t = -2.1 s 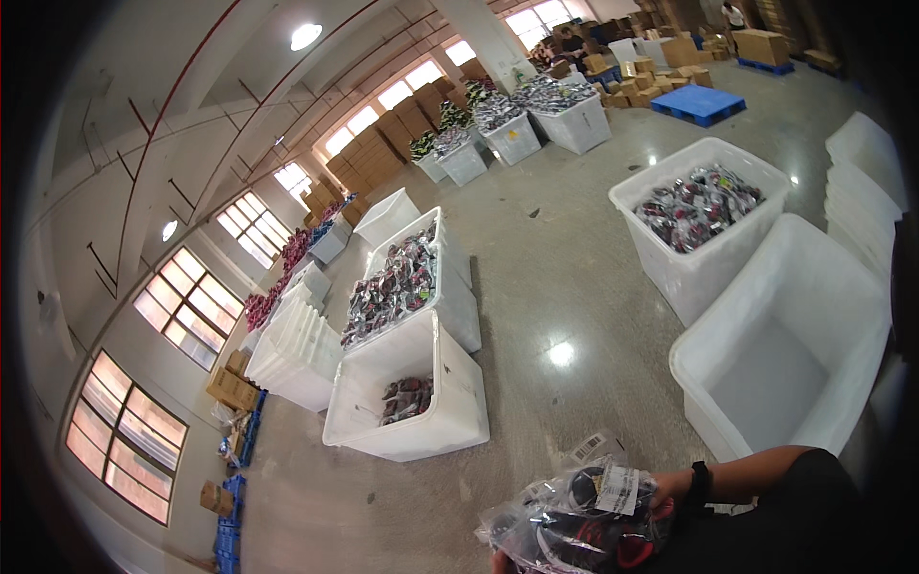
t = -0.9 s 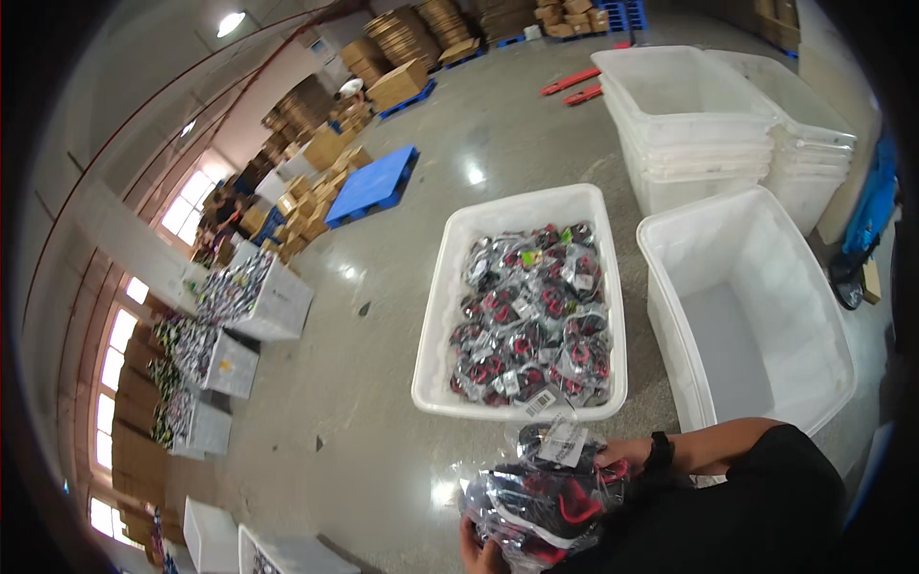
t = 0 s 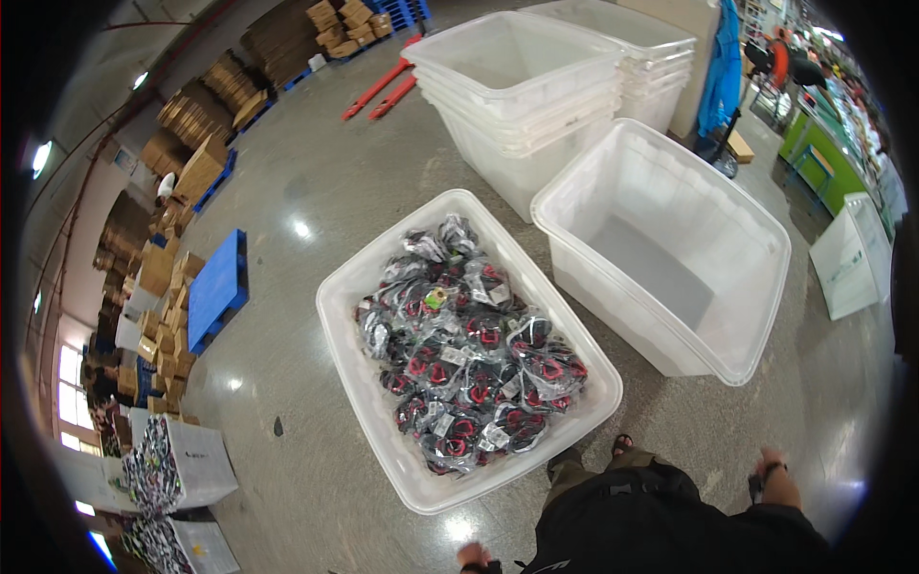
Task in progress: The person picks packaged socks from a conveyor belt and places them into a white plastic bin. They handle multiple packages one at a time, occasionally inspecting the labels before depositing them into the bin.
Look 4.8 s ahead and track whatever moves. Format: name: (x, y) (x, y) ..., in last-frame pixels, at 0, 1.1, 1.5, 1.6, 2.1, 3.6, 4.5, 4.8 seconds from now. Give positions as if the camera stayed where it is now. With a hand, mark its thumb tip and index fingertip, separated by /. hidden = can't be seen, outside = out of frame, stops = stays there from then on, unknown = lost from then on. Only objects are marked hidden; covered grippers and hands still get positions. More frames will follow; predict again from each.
left hand: (483, 542)/(479, 544) (635, 374)/(631, 374) (722, 278)/(719, 280) (751, 258)/(747, 259) (782, 230)/(779, 231) (808, 141)/(806, 143) (846, 158)/(845, 160) (850, 164)/(847, 163)
right hand: (761, 454)/(761, 454) (790, 443)/(784, 444) (801, 427)/(796, 432) (805, 428)/(801, 433) (824, 364)/(822, 370) (853, 225)/(851, 230) (849, 200)/(849, 213) (848, 197)/(849, 209)

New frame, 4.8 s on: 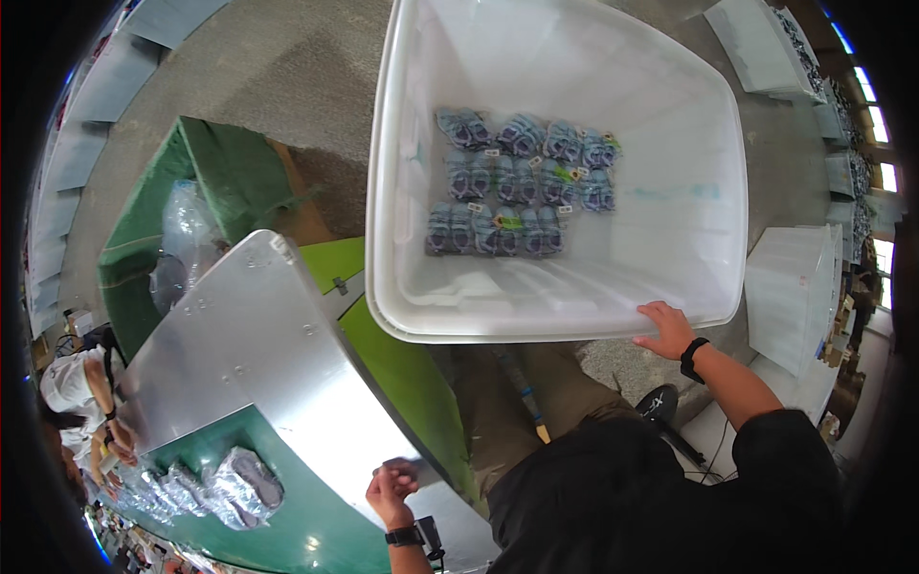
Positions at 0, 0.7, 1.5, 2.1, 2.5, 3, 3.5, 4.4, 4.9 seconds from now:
blue and purple footwear package: (248, 485) (248, 485) (252, 470) (286, 488) (374, 487) (455, 453) (610, 217) (614, 278) (614, 278)
blue and purple footwear package: (220, 498) (220, 498) (220, 498) (220, 498) (220, 498) (220, 498) (220, 498) (234, 487) (243, 481)
left hand: (381, 469)/(394, 473) (376, 463)/(388, 465) (237, 474)/(220, 475) (325, 510)/(299, 513) (371, 519)/(337, 509) (462, 530)/(399, 503) (362, 480)/(356, 470) (326, 495)/(313, 483) (260, 500)/(245, 510)
right hand: (638, 343)/(643, 309) (634, 324)/(641, 290) (579, 415)/(567, 388) (390, 510)/(376, 488) (397, 496)/(372, 466) (504, 466)/(459, 412) (621, 212)/(622, 200) (638, 269)/(629, 247) (647, 265)/(640, 250)

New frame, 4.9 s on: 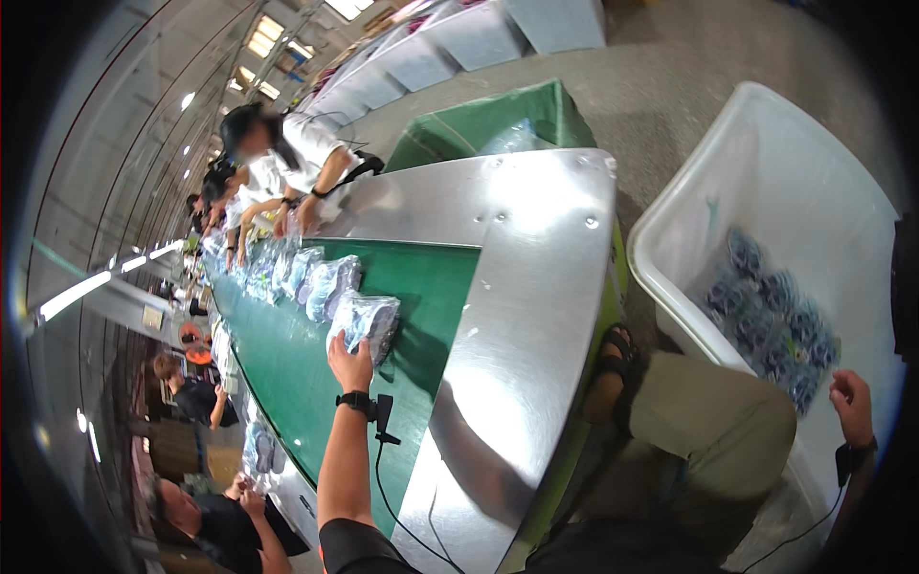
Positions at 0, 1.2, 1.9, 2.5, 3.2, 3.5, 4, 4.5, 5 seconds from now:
blue and purple footwear package: (365, 324) (481, 398) (556, 388) (665, 467) (827, 338) (785, 395) (846, 356) stops
left hand: (363, 340)/(340, 331) (438, 426)/(408, 387) (500, 416)/(516, 377) (656, 474)/(647, 396) (528, 382)/(539, 367) (503, 387)/(507, 382) (507, 390)/(506, 381) (508, 392)/(509, 384) (398, 335)/(383, 326)
right hand: (837, 395)/(837, 378) (833, 371)/(830, 349) (766, 413)/(759, 377) (767, 449)/(731, 441) (860, 357)/(852, 343) (804, 401)/(806, 402) (859, 374)/(852, 382) (836, 390)/(833, 392) (851, 361)/(847, 346)

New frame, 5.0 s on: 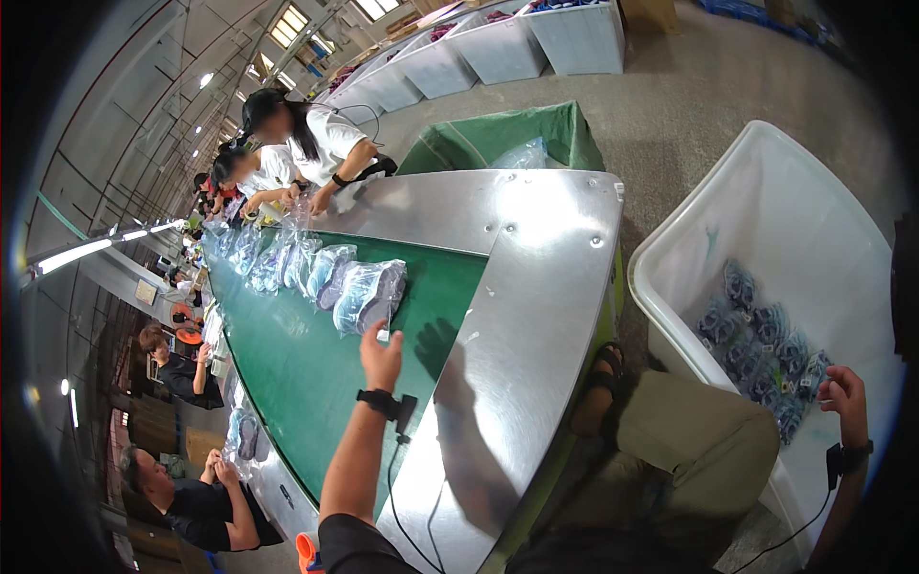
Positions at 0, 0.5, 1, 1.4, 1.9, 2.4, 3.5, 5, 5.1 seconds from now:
blue and purple footwear package: (370, 296) (386, 300) (418, 343) (453, 372) (547, 374) (688, 503) (803, 350) hidden hidden
blue and purple footwear package: (330, 274) (330, 274) (330, 274) (330, 274) (330, 274) (330, 274) (330, 274) (366, 283) (367, 283)
left hand: (398, 333)/(383, 322) (359, 302)/(335, 310) (416, 371)/(386, 348) (412, 390)/(398, 367) (486, 395)/(485, 344) (624, 477)/(637, 406) (498, 377)/(500, 376) (384, 304)/(356, 290) (389, 309)/(361, 293)
right hand: (835, 385)/(832, 372) (842, 387)/(844, 361) (824, 389)/(826, 359) (779, 418)/(769, 382) (743, 412)/(731, 381) (723, 442)/(696, 441) (821, 371)/(815, 377) (832, 354)/(826, 343) (833, 354)/(827, 343)

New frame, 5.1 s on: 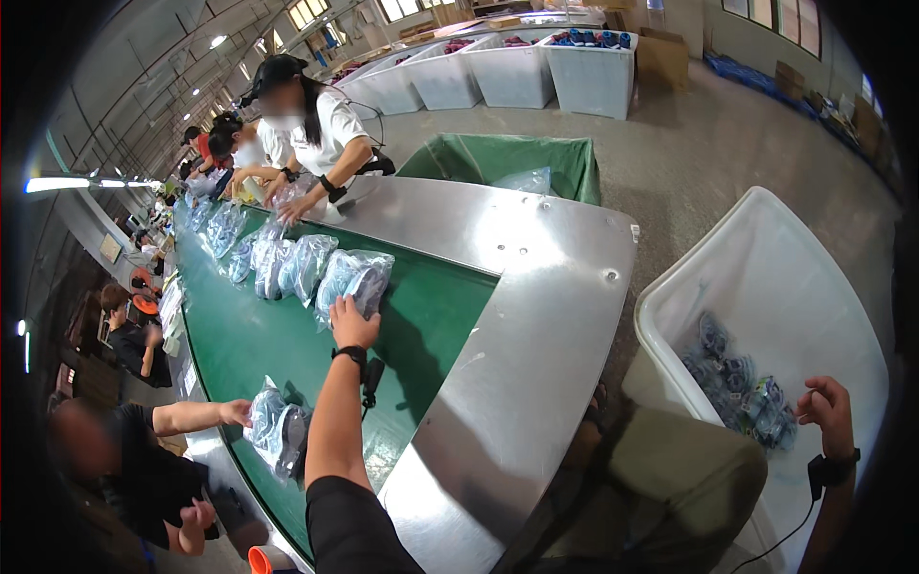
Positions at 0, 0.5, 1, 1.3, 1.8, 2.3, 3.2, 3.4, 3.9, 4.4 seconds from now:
blue and purple footwear package: (355, 283) (403, 320) (432, 330) (531, 440) (578, 510) (760, 347) hidden hidden hidden hidden
blue and purple footwear package: (279, 432) (279, 432) (279, 432) (279, 432) (279, 432) (279, 432) (279, 432) (313, 463) (343, 455) (358, 445)
left hand: (375, 315)/(346, 293) (381, 336)/(402, 340) (393, 331)/(432, 319) (509, 393)/(542, 386) (613, 454)/(627, 458) (488, 412)/(508, 416) (279, 475)/(253, 469) (267, 451)/(265, 451) (325, 437)/(311, 442) (340, 442)/(306, 395)
right hand: (816, 394)/(809, 385) (806, 393)/(796, 377) (803, 421)/(792, 400) (748, 420)/(726, 401) (714, 491)/(698, 480) (797, 373)/(787, 385) (786, 387)/(783, 377) (781, 389)/(778, 374) (781, 411)/(778, 393) (775, 414)/(769, 395)

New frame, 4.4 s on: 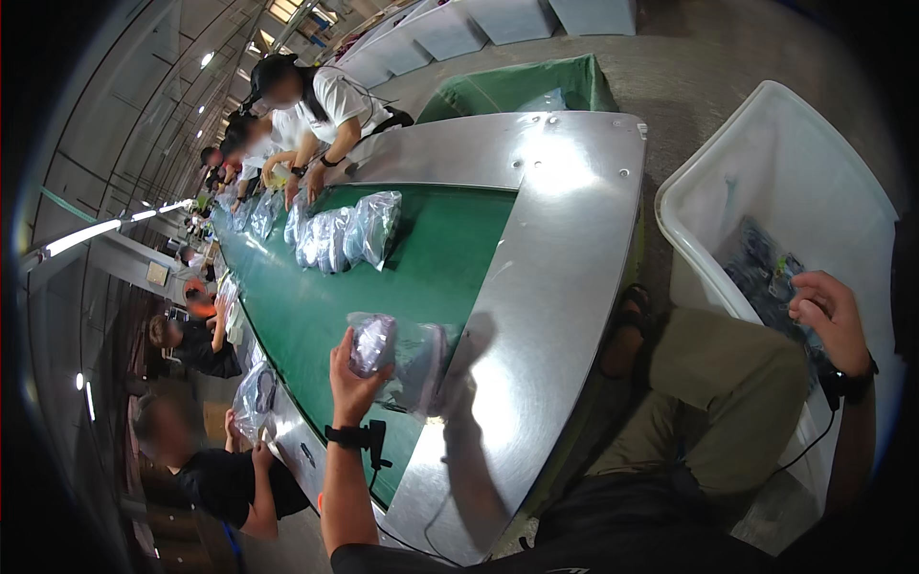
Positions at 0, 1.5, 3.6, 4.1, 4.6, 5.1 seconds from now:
blue and purple footwear package: (398, 360) (601, 358) (804, 268) hidden hidden hidden
blue and purple footwear package: (375, 228) (375, 228) (375, 228) (375, 228) (415, 239) (442, 234)
left hand: (388, 368)/(354, 330) (543, 325)/(587, 324) (547, 326)/(549, 327) (556, 323)/(557, 320) (395, 244)/(375, 242) (441, 253)/(414, 252)
right hand: (806, 305)/(799, 285) (671, 332)/(660, 350) (789, 265)/(787, 283) (825, 286)/(816, 298) (846, 330)/(842, 322) (849, 320)/(844, 311)

